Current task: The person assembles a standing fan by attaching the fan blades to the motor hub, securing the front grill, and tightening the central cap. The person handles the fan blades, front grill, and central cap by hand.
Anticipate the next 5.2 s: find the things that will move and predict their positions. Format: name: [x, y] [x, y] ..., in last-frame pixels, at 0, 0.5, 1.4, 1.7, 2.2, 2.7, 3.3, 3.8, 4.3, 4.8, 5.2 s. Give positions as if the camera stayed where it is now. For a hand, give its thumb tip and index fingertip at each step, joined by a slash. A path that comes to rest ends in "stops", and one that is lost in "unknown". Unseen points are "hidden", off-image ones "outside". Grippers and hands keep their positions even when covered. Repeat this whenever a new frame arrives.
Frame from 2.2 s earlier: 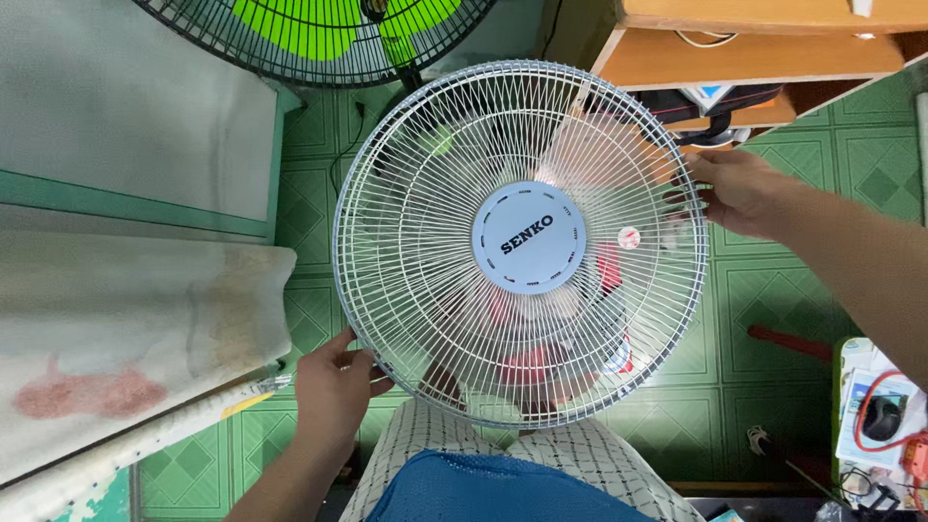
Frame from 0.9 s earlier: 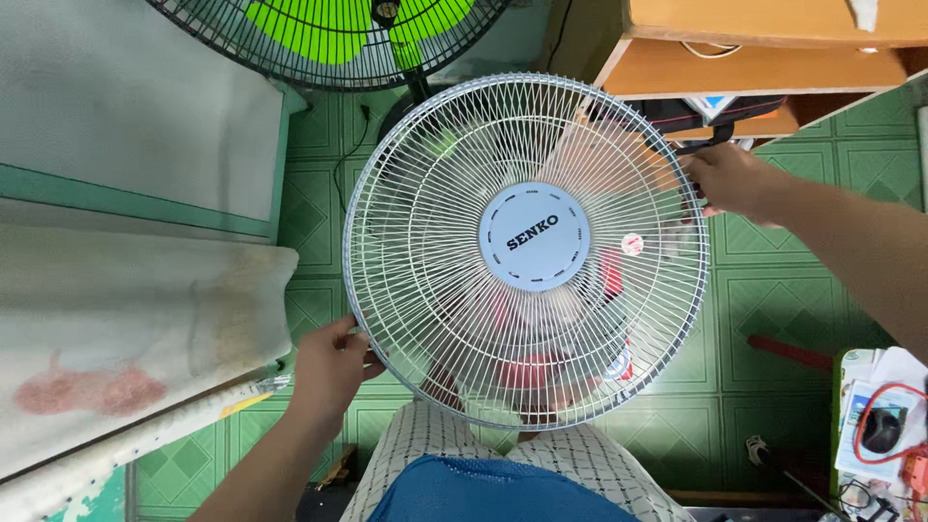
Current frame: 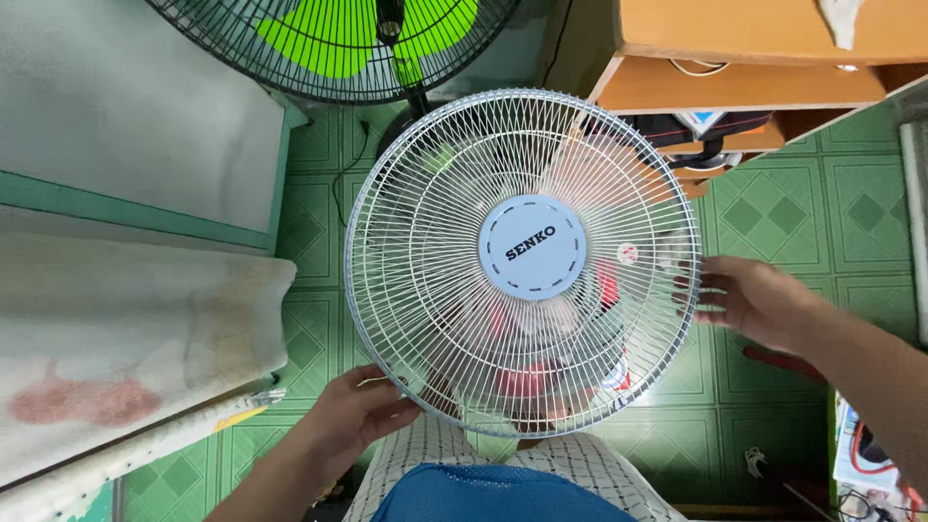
white wire front fan grill with blue rim and SENKO cap: [528, 254] [528, 244] [526, 248] [530, 244] [544, 244] [529, 249] [518, 248] stops
left hand: [400, 383]/[393, 372] [422, 390]/[417, 377] [435, 404]/[430, 386] [340, 259]/[334, 242] [417, 125]/[416, 145] [416, 121]/[415, 146] [524, 94]/[519, 103] [508, 103]/[503, 102] [531, 88]/[535, 85] [391, 155]/[390, 145] [370, 184]/[369, 204]
right hand: [706, 254]/[683, 272] [705, 266]/[684, 277] [697, 301]/[672, 305] [708, 346]/[664, 358] [636, 405]/[608, 392] [620, 408]/[591, 400] [562, 430]/[542, 415] [561, 428]/[541, 417] [556, 427]/[537, 418] [586, 398]/[580, 405] [588, 373]/[571, 387]

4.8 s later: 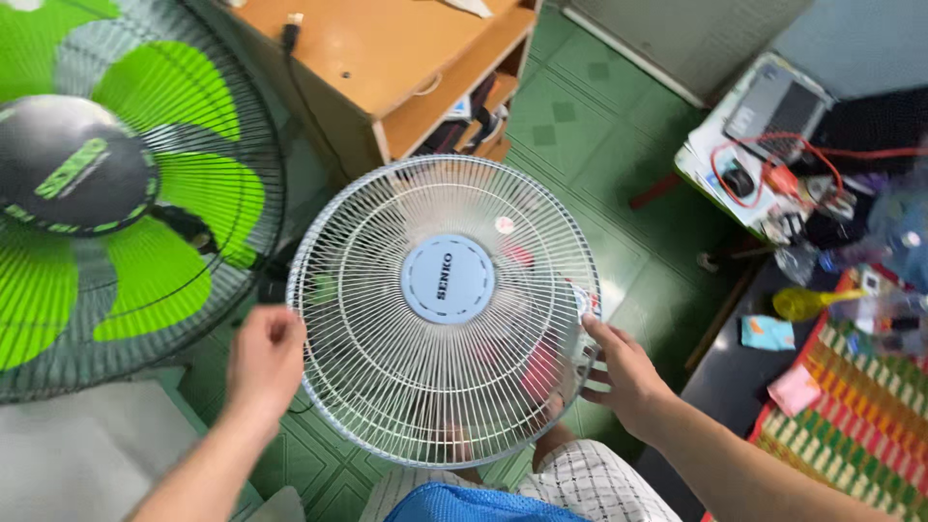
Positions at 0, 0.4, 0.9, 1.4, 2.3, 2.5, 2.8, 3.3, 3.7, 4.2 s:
white wire front fan grill with blue rim and SENKO cap: [447, 290] [442, 285] [446, 285] [447, 291] [454, 286] [461, 285] [470, 242] [454, 168] [424, 170] [466, 294]
left hand: [301, 318]/[293, 313] [307, 353]/[320, 366] [305, 343]/[314, 355] [315, 322]/[298, 324] [317, 323]/[293, 317] [313, 325]/[305, 320] [262, 286]/[265, 285] [146, 295]/[165, 288] [25, 429]/[135, 353] [45, 439]/[120, 347]
right hand: [591, 324]/[595, 333] [574, 308]/[577, 328] [590, 285]/[587, 309] [583, 286]/[597, 313] [603, 291]/[589, 312] [617, 290]/[600, 307] [657, 254]/[623, 267] [695, 161]/[655, 152] [718, 110]/[648, 118] [672, 99]/[630, 112]

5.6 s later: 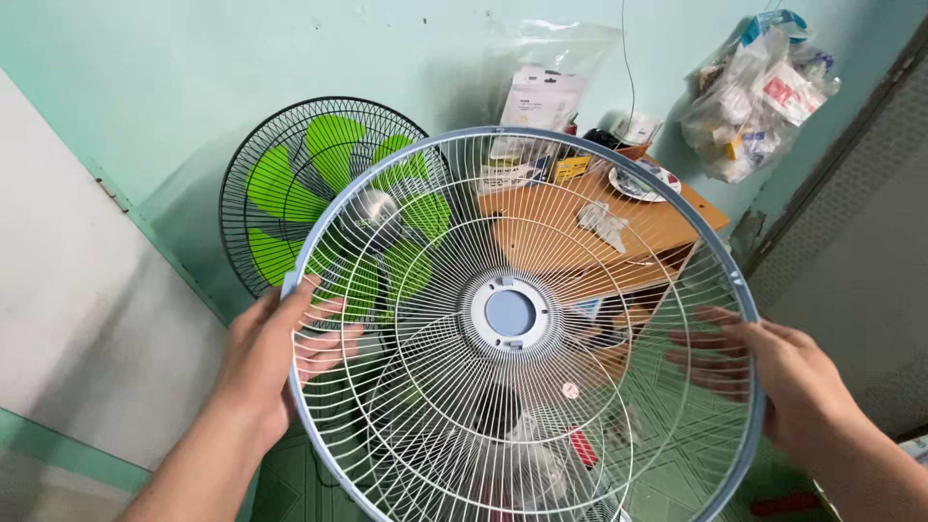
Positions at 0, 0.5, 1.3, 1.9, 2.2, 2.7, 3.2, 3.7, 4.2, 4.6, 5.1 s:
white wire front fan grill with blue rim and SENKO cap: [515, 319] [530, 281] [534, 278] [529, 311] [538, 317] [579, 295] [604, 282] [606, 263] [602, 252] [586, 245] [556, 268]
left hand: [304, 282]/[319, 282] [303, 260]/[318, 258] [297, 231]/[323, 241] [319, 270]/[343, 282] [355, 326]/[373, 328] [400, 328]/[409, 285] [439, 345]/[429, 278] [432, 311]/[428, 261] [440, 338]/[420, 267] [368, 228]/[382, 227] [353, 233]/[356, 217]
right hand: [734, 326]/[696, 323] [778, 290]/[742, 282] [786, 296]/[748, 286] [753, 311]/[724, 307] [752, 341]/[723, 336] [791, 351]/[757, 347] [830, 366]/[790, 357] [837, 352]/[792, 342] [835, 338]/[791, 328] [827, 322]/[788, 309] [807, 309]/[772, 297]

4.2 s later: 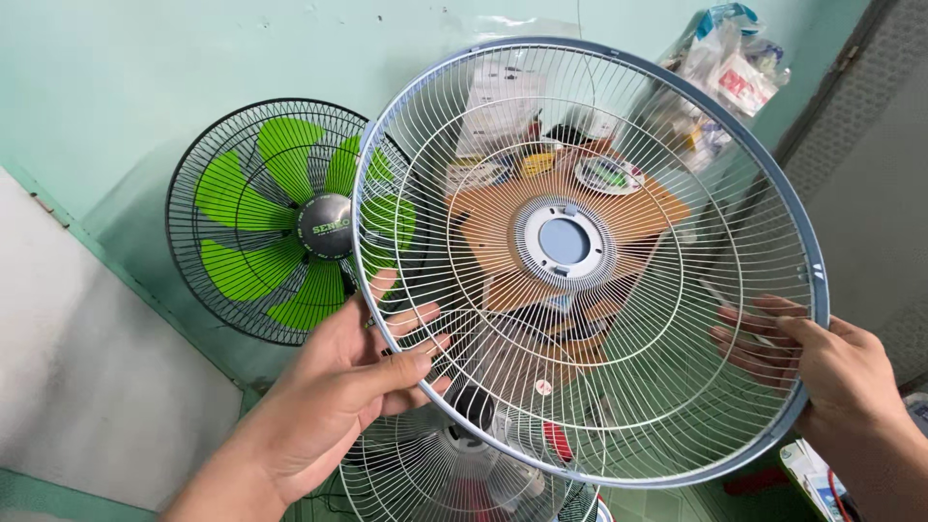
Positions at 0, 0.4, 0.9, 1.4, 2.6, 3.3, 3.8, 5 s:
white wire front fan grill with blue rim and SENKO cap: [573, 248] [557, 243] [529, 267] [515, 247] [532, 269] [551, 268] [547, 270] [539, 331]
left hand: [416, 351]/[392, 277] [334, 243]/[349, 240] [320, 247]/[322, 230] [301, 236]/[291, 219] [306, 255]/[316, 253] [274, 219]/[315, 231] [286, 226]/[322, 229] [319, 303]/[329, 239]
right hand: [798, 314]/[758, 306] [789, 299]/[753, 289] [770, 289]/[738, 279] [756, 268]/[728, 262] [774, 268]/[751, 259] [808, 282]/[779, 270] [802, 289]/[778, 276] [777, 331]/[746, 333]

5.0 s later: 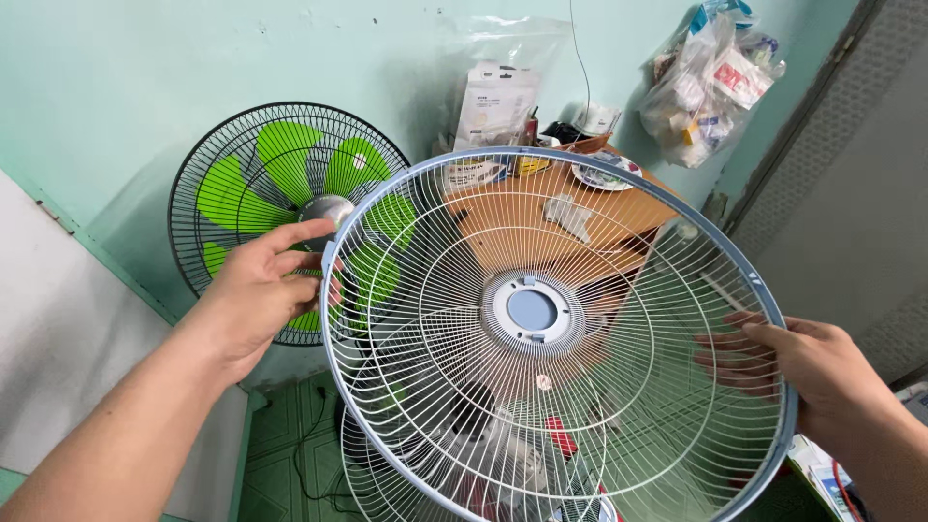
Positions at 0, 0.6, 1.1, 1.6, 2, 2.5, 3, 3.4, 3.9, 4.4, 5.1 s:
white wire front fan grill with blue rim and SENKO cap: [539, 322] [547, 364] [546, 355] [540, 320] [538, 269] [556, 248] [558, 256] [550, 263] [559, 246] [555, 261] [571, 264]
left hand: [328, 290]/[337, 231] [344, 290]/[360, 256] [342, 297]/[352, 274] [341, 313]/[359, 277] [318, 274]/[333, 214] [356, 328]/[357, 314] [358, 322]/[348, 304] [357, 328]/[342, 319] [354, 307]/[345, 296] [349, 280]/[347, 281] [362, 246]/[364, 239]
right hand: [766, 325]/[737, 328] [767, 364]/[720, 380] [776, 381]/[729, 370] [763, 322]/[747, 315] [776, 297]/[762, 279] [797, 270]/[790, 247] [799, 292]/[800, 272] [795, 295]/[791, 272] [812, 266]/[812, 245] [807, 260]/[799, 241] [839, 251]/[824, 231]

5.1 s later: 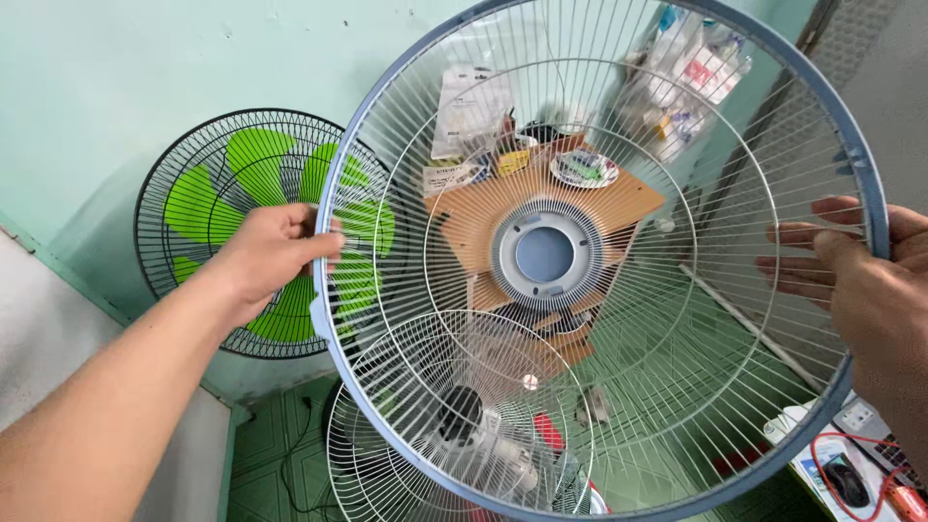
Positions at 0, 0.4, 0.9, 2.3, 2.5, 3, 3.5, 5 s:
white wire front fan grill with blue rim and SENKO cap: [557, 255] [553, 268] [548, 277] [543, 310] [563, 261] [538, 258] [492, 266] [479, 294]
left hand: [338, 243]/[341, 236] [339, 262]/[327, 254] [340, 276]/[328, 272] [374, 162]/[354, 130] [288, 172]/[285, 182] [455, 308]/[414, 272] [391, 360]/[349, 286] [327, 461]/[317, 377]
right hand: [831, 233]/[816, 212] [835, 239]/[819, 220] [810, 232]/[797, 221] [761, 205]/[746, 193] [795, 233]/[778, 219] [714, 347]/[700, 340] [664, 362]/[649, 370] [675, 248]/[666, 249]

